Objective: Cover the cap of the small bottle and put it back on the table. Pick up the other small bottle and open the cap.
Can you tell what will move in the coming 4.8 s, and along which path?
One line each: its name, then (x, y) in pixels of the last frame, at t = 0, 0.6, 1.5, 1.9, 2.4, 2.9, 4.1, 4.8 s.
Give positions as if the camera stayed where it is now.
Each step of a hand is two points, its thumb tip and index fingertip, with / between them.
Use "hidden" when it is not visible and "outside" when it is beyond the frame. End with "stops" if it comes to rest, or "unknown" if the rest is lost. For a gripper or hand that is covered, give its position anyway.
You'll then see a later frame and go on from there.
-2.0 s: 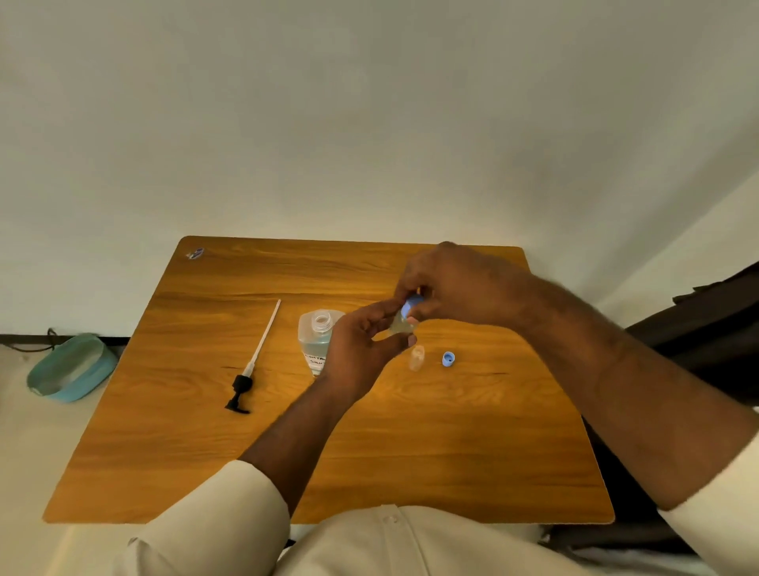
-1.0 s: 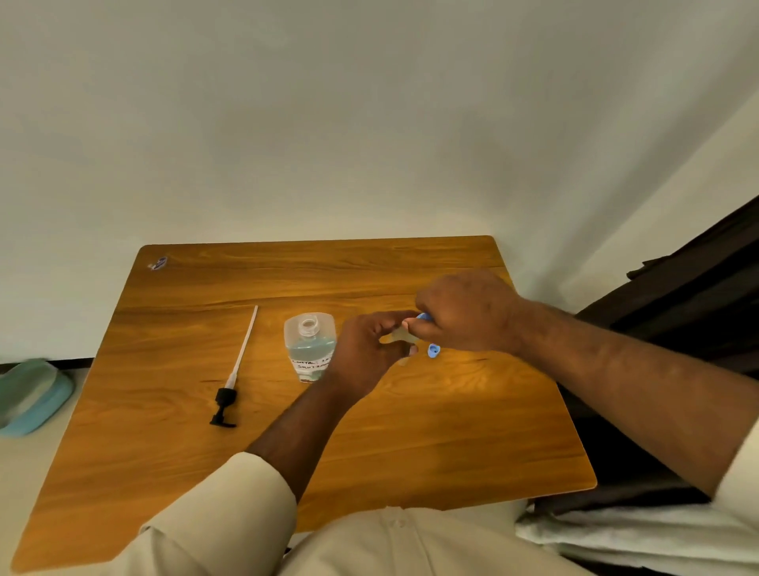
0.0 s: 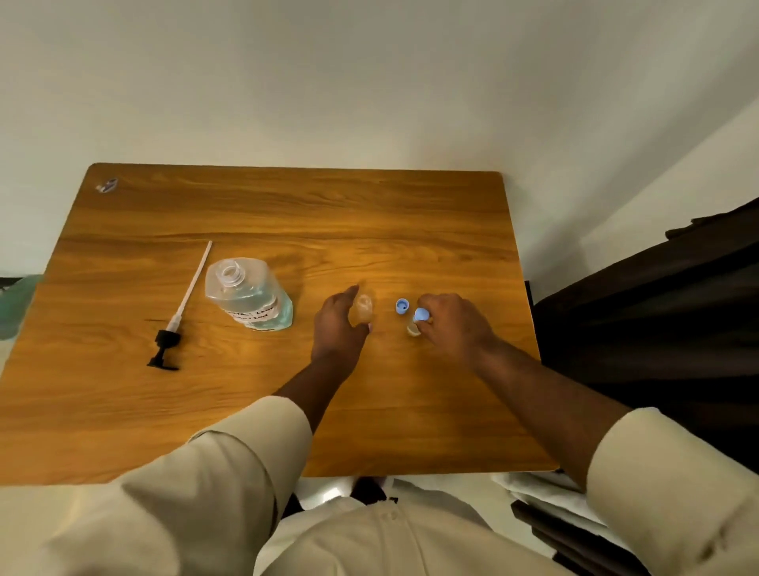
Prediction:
small clear bottle with blue cap: (417, 321) (414, 319) (304, 348) stops
small clear bottle: (364, 309) (357, 307) (96, 296) (28, 254) outside outside outside outside
large clear hand soap bottle: (250, 295) (250, 295) (253, 292) (189, 193) (128, 90) (109, 32) outside outside
left hand: (369, 325)/(352, 285) (369, 309)/(357, 293) (108, 315)/(92, 282) (18, 277)/(33, 219) outside outside outside outside
right hand: (420, 319)/(422, 316) (403, 325)/(410, 291) (203, 304)/(223, 252) (109, 242)/(92, 155) (51, 172)/outside (44, 158)/outside (50, 116)/outside (55, 100)/outside

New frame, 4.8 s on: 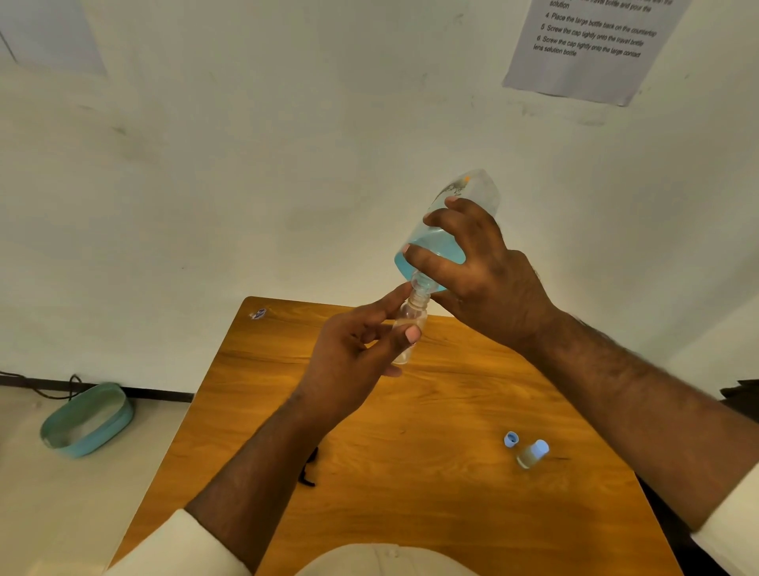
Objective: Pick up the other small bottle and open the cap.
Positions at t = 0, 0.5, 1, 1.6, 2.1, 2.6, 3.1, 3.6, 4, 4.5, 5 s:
right hand: (432, 286)/(416, 246) (432, 281)/(414, 242) (434, 281)/(417, 240) (434, 282)/(417, 240) (437, 282)/(419, 241) (436, 283)/(417, 243) (435, 278)/(418, 236) (436, 275)/(417, 233) stops

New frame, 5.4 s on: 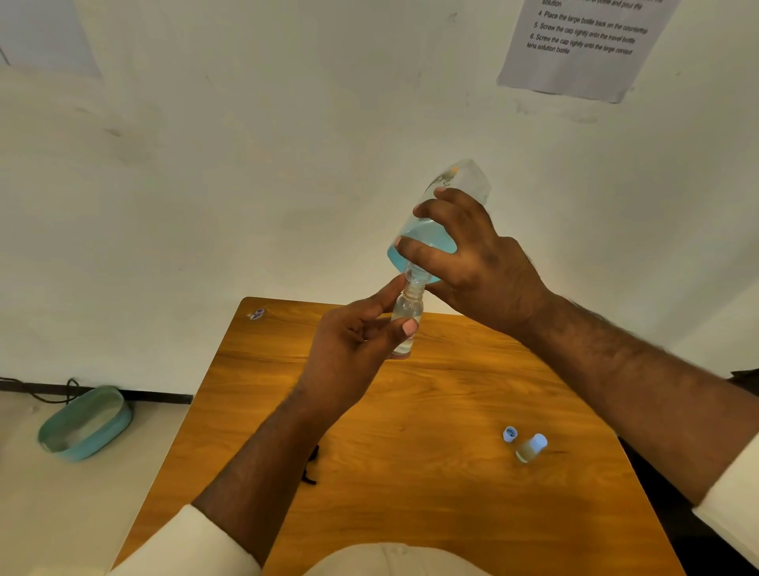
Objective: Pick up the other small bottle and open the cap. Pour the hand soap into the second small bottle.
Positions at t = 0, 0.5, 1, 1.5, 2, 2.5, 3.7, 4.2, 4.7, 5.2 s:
small clear bottle: (407, 318) (405, 318) (405, 317) (405, 314) (404, 315) (407, 309) (497, 393) (520, 398) (511, 388) (503, 373)
small blue cap: (510, 433) (510, 433) (510, 433) (510, 433) (510, 433) (510, 433) (510, 433) (510, 433) (503, 413) (536, 347)
large clear hand soap bottle: (438, 221) (436, 220) (436, 218) (438, 216) (434, 218) (426, 241) (469, 425) (466, 416) stops
left hand: (411, 317)/(404, 267) (408, 317)/(403, 264) (409, 314)/(404, 262) (407, 314)/(401, 264) (404, 315)/(401, 264) (410, 314)/(399, 257) (502, 408)/(486, 378) (527, 408)/(515, 387) (519, 401)/(508, 378) (512, 384)/(505, 353)
right hand: (428, 276)/(409, 237) (426, 275)/(406, 236) (427, 274)/(406, 235) (428, 271)/(408, 233) (424, 273)/(405, 233) (416, 276)/(411, 223) (449, 423)/(464, 376) (506, 421)/(513, 411) (509, 408)/(498, 405) (536, 358)/(529, 329)

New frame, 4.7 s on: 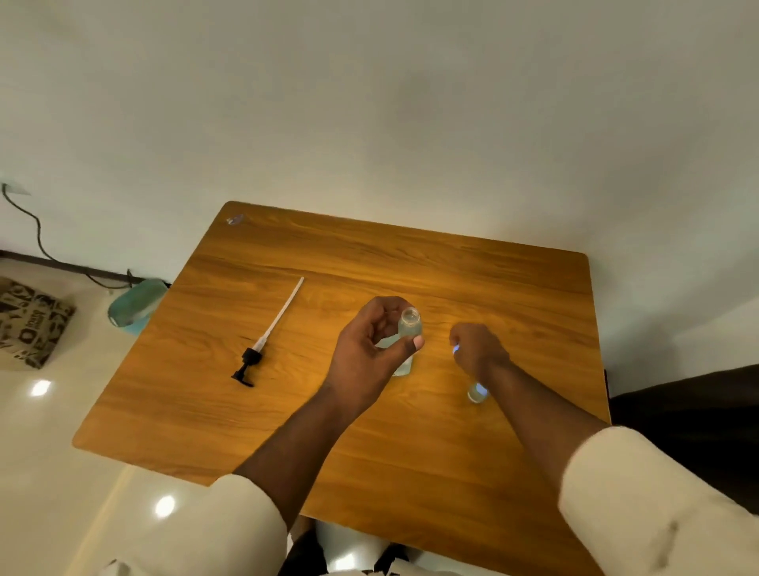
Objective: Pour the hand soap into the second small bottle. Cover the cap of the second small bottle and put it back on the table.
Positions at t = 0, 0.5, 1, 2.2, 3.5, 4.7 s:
small clear bottle: (409, 324) (369, 303) (336, 299) (402, 347) (485, 364) (485, 364)
small blue cap: (457, 349) (372, 274) (317, 279) (410, 339) (494, 354) (494, 354)
left hand: (421, 340)/(411, 311) (376, 319)/(374, 279) (334, 315)/(339, 271) (408, 373)/(414, 350) (427, 411)/(421, 371) (194, 371)/(200, 353)
right hand: (464, 346)/(454, 340) (381, 289)/(359, 247) (290, 293)/(316, 272) (399, 350)/(410, 325) (502, 356)/(493, 328) (260, 366)/(245, 357)

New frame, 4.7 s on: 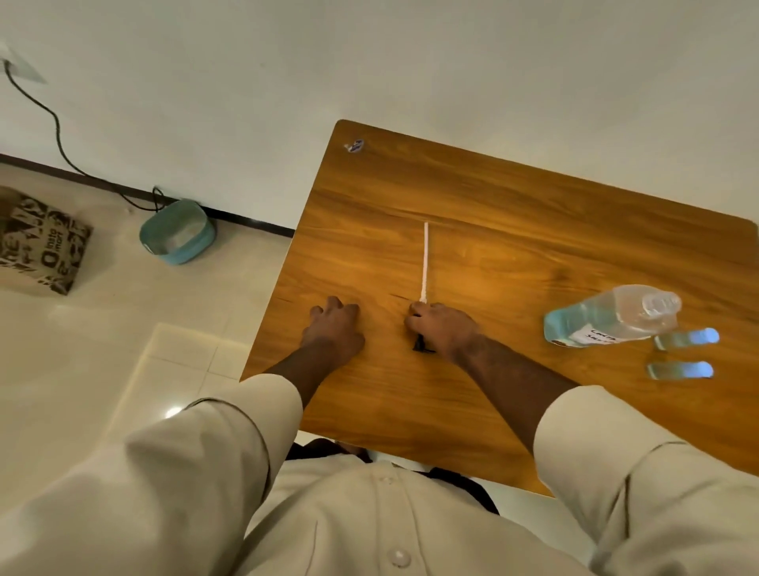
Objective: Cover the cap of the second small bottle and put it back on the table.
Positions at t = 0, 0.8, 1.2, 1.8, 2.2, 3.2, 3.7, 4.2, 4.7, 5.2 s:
large clear hand soap bottle: (608, 318) (608, 318) (616, 320) (620, 324) (618, 326) (622, 328) (627, 328) stops
black pump head with white tube: (422, 327) outside outside (692, 299) (677, 296) (669, 295) (664, 298) (672, 298) (667, 296) (662, 295)
left hand: (361, 334)/(354, 311) (649, 324)/(645, 271) (642, 323)/(627, 278) (646, 326)/(630, 282) (643, 325)/(627, 279) (647, 325)/(626, 279) (647, 324)/(628, 278) (646, 325)/(628, 279) (645, 325)/(627, 281) (638, 324)/(614, 279)
right hand: (433, 332)/(409, 319) outside outside (685, 318)/(678, 289) (666, 315)/(664, 294) (658, 316)/(661, 296) (665, 318)/(669, 285) (680, 319)/(662, 281) (669, 315)/(669, 297) (665, 317)/(651, 296)

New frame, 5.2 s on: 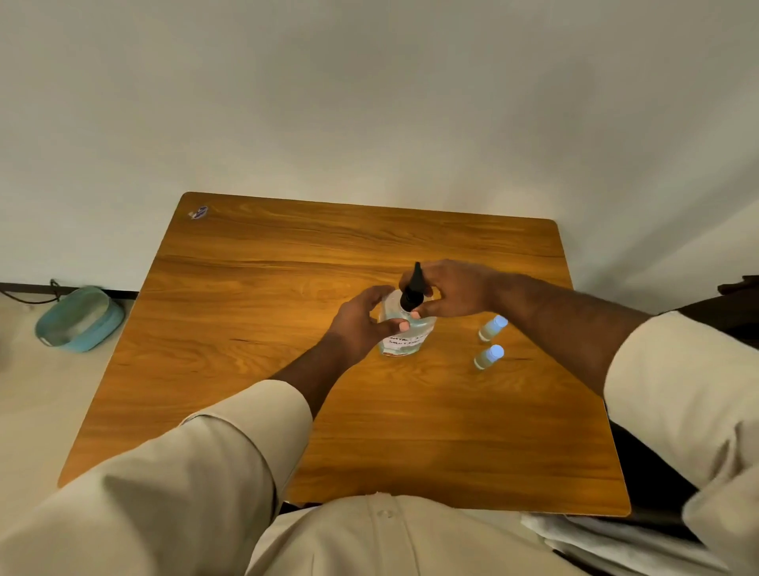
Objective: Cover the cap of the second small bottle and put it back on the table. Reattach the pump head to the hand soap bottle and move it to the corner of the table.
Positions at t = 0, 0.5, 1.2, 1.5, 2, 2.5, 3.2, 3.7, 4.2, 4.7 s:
small clear bottle with blue cap: (489, 356) (489, 356) (489, 356) (489, 356) (489, 356) (489, 356) (489, 356) (489, 356) (481, 340) (520, 242)
small clear bottle: (490, 330) (490, 330) (490, 330) (490, 330) (490, 330) (490, 330) (490, 330) (490, 330) (494, 331) (559, 240)
small blue cap: (499, 322) (499, 322) (499, 322) (499, 322) (499, 322) (499, 322) (499, 322) (499, 322) (500, 323) (567, 231)
large clear hand soap bottle: (407, 327) (407, 327) (409, 325) (373, 309) (225, 194) (212, 181) (215, 191) (215, 191) (215, 191) hidden
black pump head with white tube: (413, 295) (415, 297) (413, 298) (376, 281) (218, 164) (193, 142) (190, 140) (190, 140) hidden hidden
left hand: (407, 323)/(392, 288) (407, 325)/(394, 285) (396, 325)/(368, 282) (337, 332)/(314, 289) (204, 259)/(184, 227) (221, 252)/(206, 225) (388, 331)/(382, 308) (483, 383)/(471, 342) (479, 351)/(476, 337) (521, 254)/(518, 236)
right hand: (412, 312)/(404, 297) (402, 313)/(417, 306) (409, 344)/(418, 278) (367, 329)/(372, 278) (210, 204)/(219, 162) (195, 184)/(195, 144) (412, 286)/(415, 263) (505, 345)/(507, 311) (489, 336)/(490, 319) (547, 245)/(553, 238)

